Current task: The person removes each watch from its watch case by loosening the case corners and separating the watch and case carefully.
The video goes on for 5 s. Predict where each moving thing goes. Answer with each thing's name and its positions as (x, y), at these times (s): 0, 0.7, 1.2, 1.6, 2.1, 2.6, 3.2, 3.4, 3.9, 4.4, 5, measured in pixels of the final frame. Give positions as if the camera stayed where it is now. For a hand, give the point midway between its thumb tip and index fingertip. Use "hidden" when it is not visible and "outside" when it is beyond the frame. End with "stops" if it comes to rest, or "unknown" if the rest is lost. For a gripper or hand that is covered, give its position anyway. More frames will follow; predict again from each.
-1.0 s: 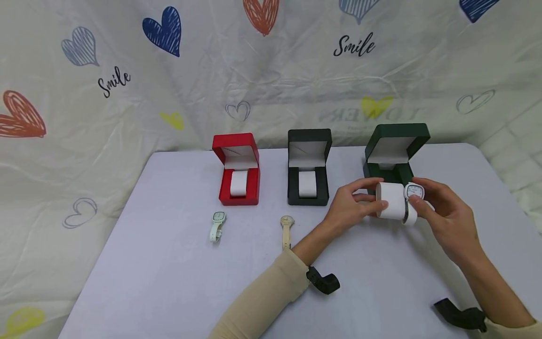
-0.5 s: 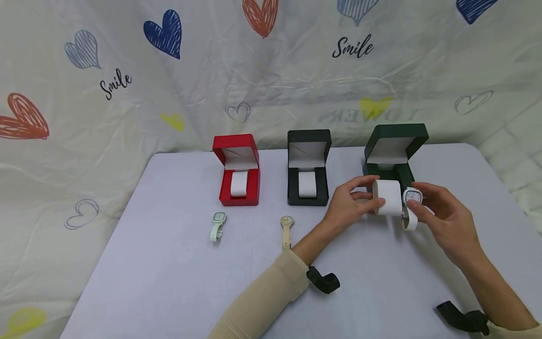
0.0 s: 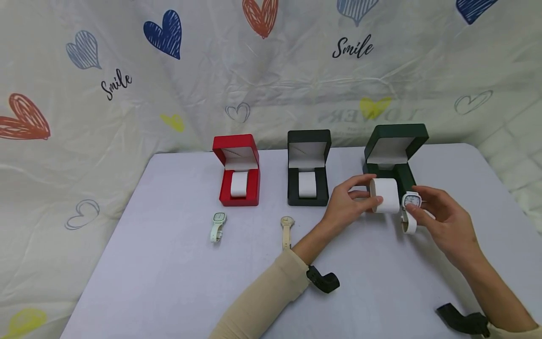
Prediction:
white wristwatch: (410, 211) (403, 227) (396, 230) (396, 236) (398, 240) stops
white watch cushion: (384, 196) (383, 194) (381, 193) (381, 193) (383, 194) (385, 194) (392, 189) (395, 188) (398, 183) (398, 179) (397, 178)
left hand: (386, 189) (385, 188) (382, 186) (382, 186) (386, 187) (387, 187) (394, 182) (397, 180) stops
right hand: (419, 201) (409, 214) (405, 218) (403, 223) (402, 229) (404, 227) (422, 197) (418, 192) (419, 186) (418, 181) (418, 178)

